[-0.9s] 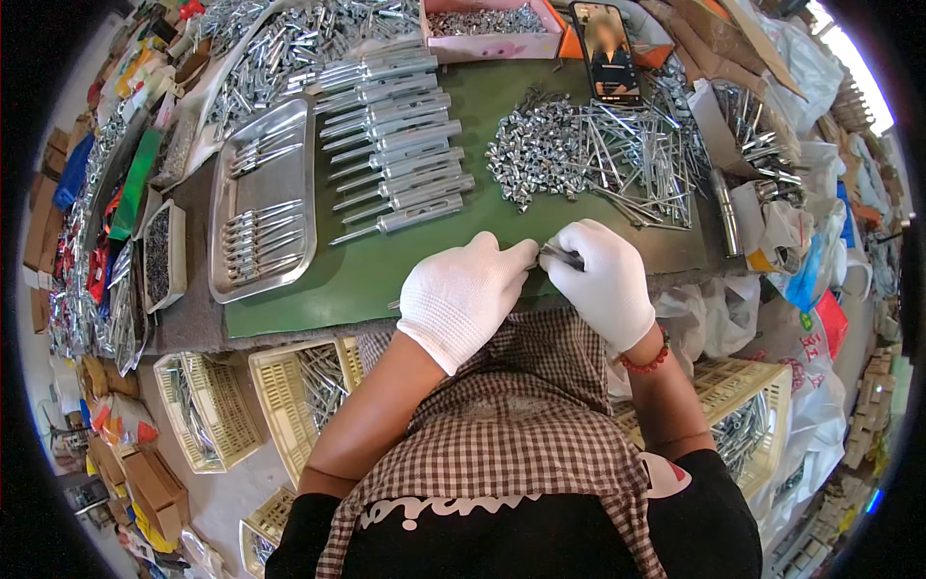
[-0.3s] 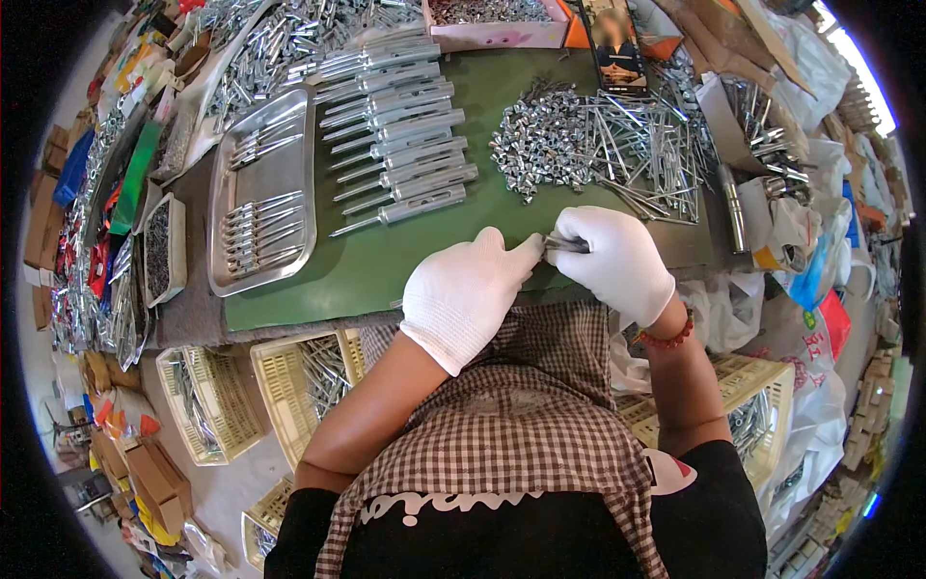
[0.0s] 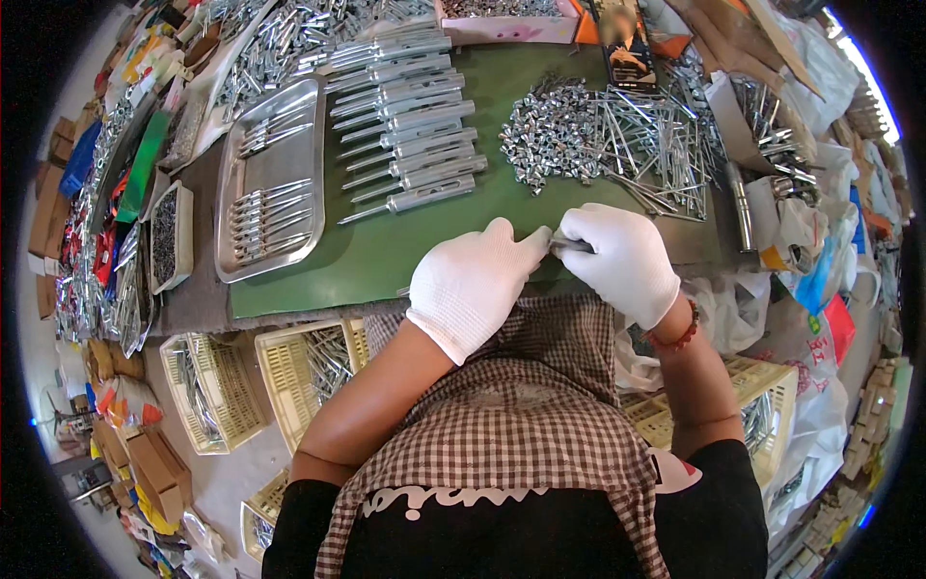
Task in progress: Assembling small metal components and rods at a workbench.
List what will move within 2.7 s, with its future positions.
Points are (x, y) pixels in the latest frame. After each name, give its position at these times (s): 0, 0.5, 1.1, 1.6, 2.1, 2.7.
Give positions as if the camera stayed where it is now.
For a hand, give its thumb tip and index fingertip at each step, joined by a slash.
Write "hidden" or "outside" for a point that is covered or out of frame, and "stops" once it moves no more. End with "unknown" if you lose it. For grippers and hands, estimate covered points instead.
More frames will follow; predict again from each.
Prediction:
small dark metal hand tool: (573, 245) (579, 241) (633, 175) (616, 173) (685, 232) (627, 182)
right hand: (564, 247)/(580, 241) (562, 249)/(574, 241) (616, 177)/(623, 170) (612, 178)/(616, 169) (667, 220)/(676, 225) (614, 184)/(616, 172)

